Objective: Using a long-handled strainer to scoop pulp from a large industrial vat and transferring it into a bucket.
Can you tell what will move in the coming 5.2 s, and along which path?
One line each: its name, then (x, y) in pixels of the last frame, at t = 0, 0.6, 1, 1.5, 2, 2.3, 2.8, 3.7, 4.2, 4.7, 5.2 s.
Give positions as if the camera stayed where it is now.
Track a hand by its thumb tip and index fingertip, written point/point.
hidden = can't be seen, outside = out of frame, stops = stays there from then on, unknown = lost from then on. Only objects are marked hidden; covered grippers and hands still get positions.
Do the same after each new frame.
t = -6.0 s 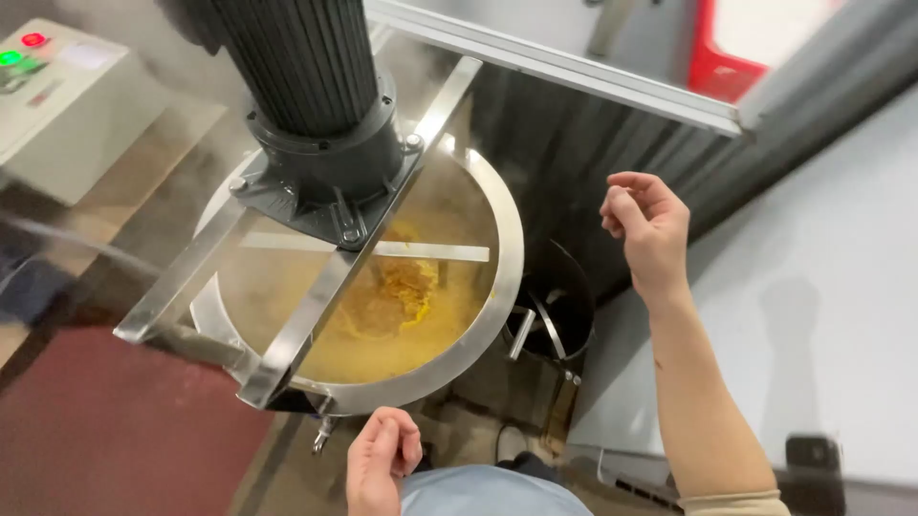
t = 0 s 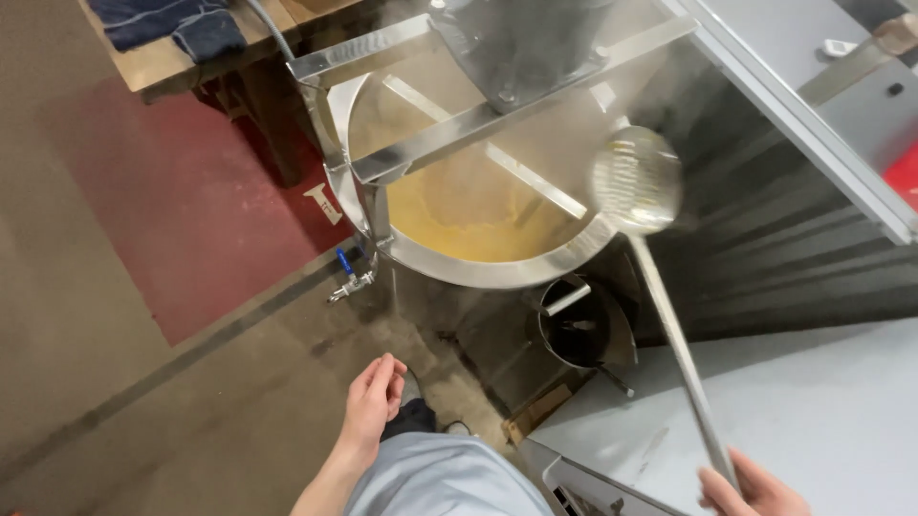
long-handled metal strainer: (656, 287) (567, 266) (527, 239) (503, 241) (504, 256) (499, 259) (514, 253) (519, 269) (482, 258) (523, 256) (511, 274)
left hand: (389, 358)/(404, 379) (331, 367)/(347, 385) (231, 342)/(250, 355) (225, 362)/(248, 370) (231, 380)/(252, 385) (248, 332)/(267, 342) (261, 328)/(279, 340) (195, 412)/(222, 413) (252, 327)/(267, 334) (341, 115)/(365, 123) (379, 130)/(388, 122)
right hand: (690, 468)/(697, 452) (660, 383)/(656, 356) (601, 306)/(589, 295) (547, 259)/(543, 267) (550, 264)/(557, 267) (555, 270)/(579, 282) (584, 288)/(595, 303) (537, 269)/(543, 284) (528, 271)/(553, 288) (581, 305)/(596, 314) (549, 289)/(556, 295)

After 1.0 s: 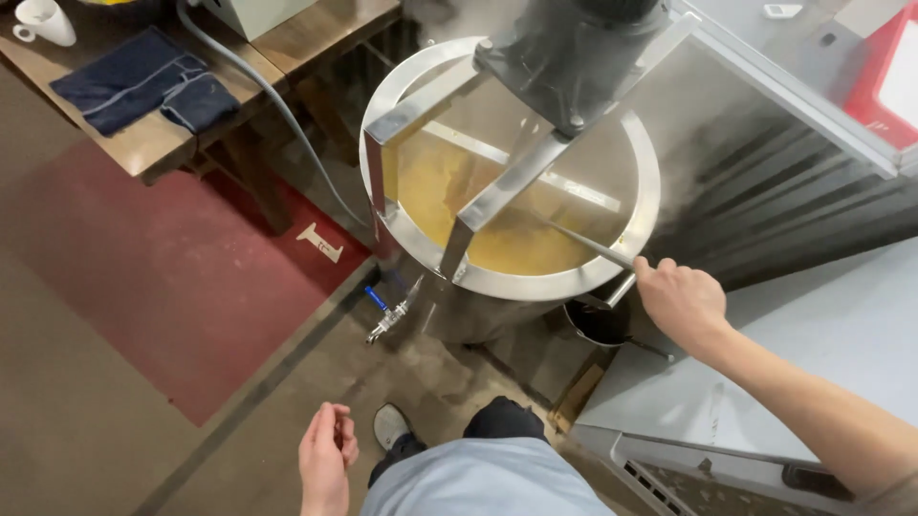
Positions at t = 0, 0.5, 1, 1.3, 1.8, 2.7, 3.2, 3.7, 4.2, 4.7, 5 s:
long-handled metal strainer: (579, 238) (547, 243) (563, 259) (569, 264) (574, 253) (571, 266) (544, 265) (580, 254) (556, 272) (553, 266) (565, 260)
left hand: (327, 406)/(349, 413) (313, 427)/(337, 428) (320, 443)/(342, 442) (339, 392)/(360, 396) (352, 384)/(372, 392) (287, 485)/(315, 478) (348, 386)/(364, 389) (457, 167)/(466, 168) (500, 175)/(491, 164) (483, 170)/(484, 179) (484, 162)/(485, 182)
right hand: (670, 286)/(652, 277) (596, 252)/(591, 260) (610, 257)/(619, 258) (627, 263)/(656, 269) (653, 272)/(666, 284) (590, 263)/(598, 275) (594, 268)/(623, 279) (649, 288)/(663, 293) (598, 278)/(606, 282) (598, 272)/(613, 289) (614, 286)/(627, 288)

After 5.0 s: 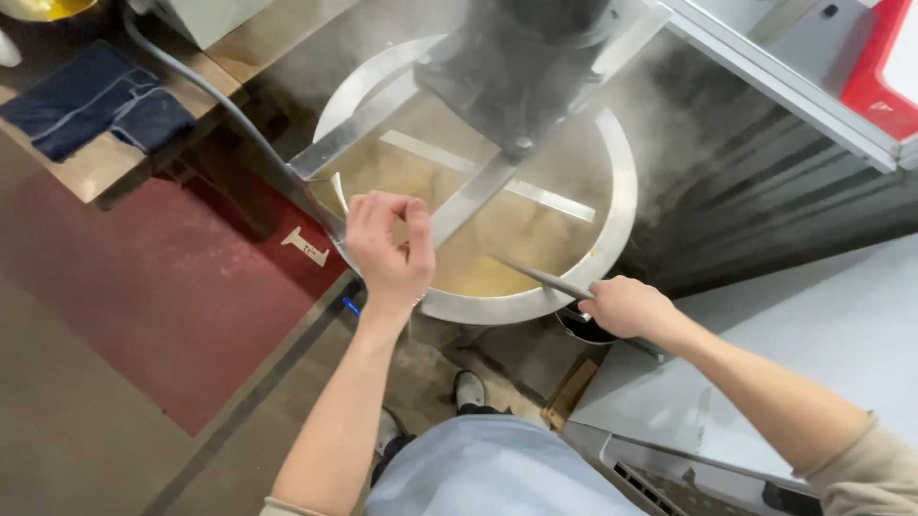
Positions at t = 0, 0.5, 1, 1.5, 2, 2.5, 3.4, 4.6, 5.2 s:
long-handled metal strainer: (536, 275) (552, 272) (548, 282) (528, 276) (545, 272) (580, 258) (545, 272) (549, 262) (543, 272)
left hand: (414, 202)/(419, 222) (421, 220)/(427, 238) (426, 219)/(427, 241) (423, 215)/(425, 238) (407, 207)/(413, 232) (453, 201)/(449, 222) (426, 197)/(432, 217) (422, 195)/(425, 224) (429, 198)/(436, 211)
right hand: (585, 303)/(602, 302) (623, 323)/(629, 326) (588, 295)/(594, 293) (570, 294)/(591, 302) (587, 290)/(601, 310) (644, 286)/(652, 297) (571, 267)/(590, 270) (609, 277)/(621, 284) (577, 280)/(585, 277)

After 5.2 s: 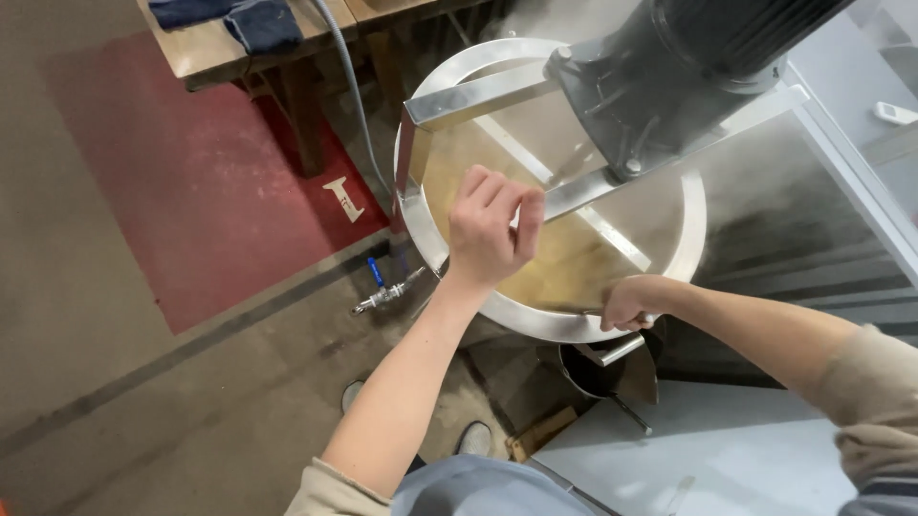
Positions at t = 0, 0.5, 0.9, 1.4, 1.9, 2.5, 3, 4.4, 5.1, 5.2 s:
long-handled metal strainer: (577, 308) (568, 303) (592, 299) (576, 294) (570, 311) (569, 301) (588, 302) (588, 295) (602, 301) (590, 298)
left hand: (533, 193)/(532, 209) (527, 192)/(519, 212) (522, 189)/(510, 217) (532, 197)/(522, 220) (531, 198)/(522, 218) (518, 192)/(512, 214) (522, 204)/(515, 220) (513, 197)/(511, 222) (520, 197)/(515, 217) (520, 196)/(516, 216)
right hand: (608, 328)/(617, 329) (615, 339)/(627, 353) (661, 342)/(683, 349) (637, 332)/(646, 341) (599, 320)/(618, 329) (631, 335)/(649, 354) (680, 379)/(702, 393) (667, 376)/(675, 372) (648, 324)/(652, 335) (620, 309)/(625, 317)

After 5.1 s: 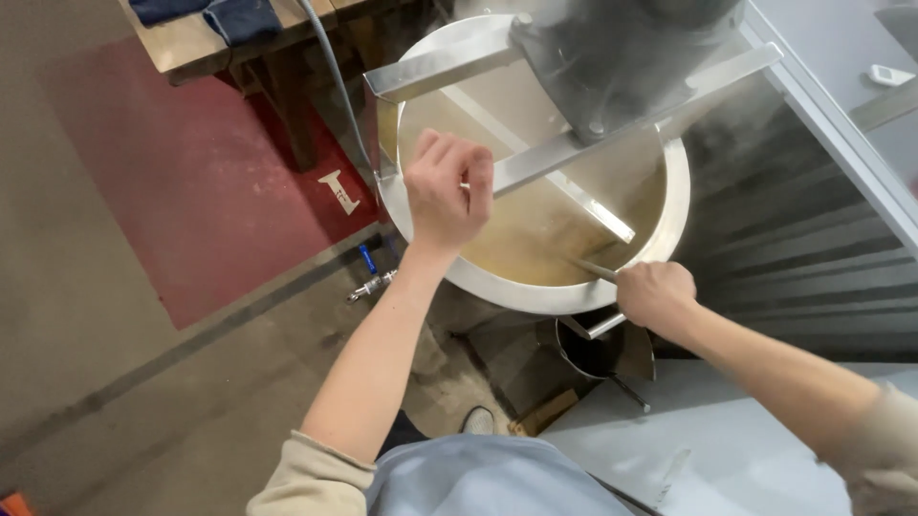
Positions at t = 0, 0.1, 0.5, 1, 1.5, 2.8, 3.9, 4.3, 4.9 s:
long-handled metal strainer: (591, 268) (581, 267) (573, 278) (567, 273) (586, 273) (566, 269) (585, 270) (568, 276) (550, 279)
left hand: (486, 149)/(486, 173) (487, 149)/(487, 172) (492, 149)/(493, 170) (484, 153)/(484, 174) (465, 144)/(472, 173) (489, 153)/(492, 172) (475, 148)/(475, 177) (482, 155)/(481, 182) (481, 158)/(485, 183)
right hand: (637, 288)/(642, 299) (610, 276)/(616, 284) (604, 287)/(620, 287) (641, 314)/(650, 322) (660, 322)/(666, 326) (601, 281)/(612, 283) (663, 333)/(677, 338) (605, 290)/(622, 301) (585, 283)/(601, 305)

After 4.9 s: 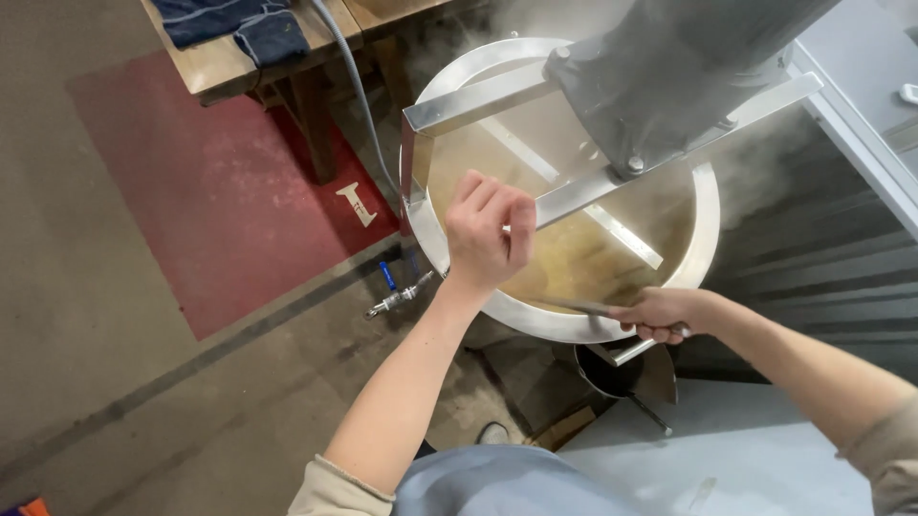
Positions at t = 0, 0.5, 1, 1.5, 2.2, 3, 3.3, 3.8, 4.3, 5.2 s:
long-handled metal strainer: (577, 304) (567, 295) (602, 292) (591, 285) (585, 299) (584, 287) (603, 283) (589, 279) (587, 284) (583, 295)
left hand: (523, 196)/(524, 218) (512, 190)/(511, 214) (504, 186)/(508, 214) (514, 189)/(513, 215) (520, 192)/(521, 214) (505, 183)/(505, 217) (508, 183)/(510, 217) (518, 191)/(518, 217) (519, 194)/(521, 215) (511, 190)/(518, 214)
right hand: (612, 310)/(629, 332) (627, 338)/(639, 356) (679, 363)/(688, 365) (648, 334)/(659, 335) (641, 324)/(644, 341) (642, 348)/(653, 348) (680, 367)/(687, 362) (658, 333)/(664, 334) (585, 283)/(592, 290) (640, 348)/(646, 358)

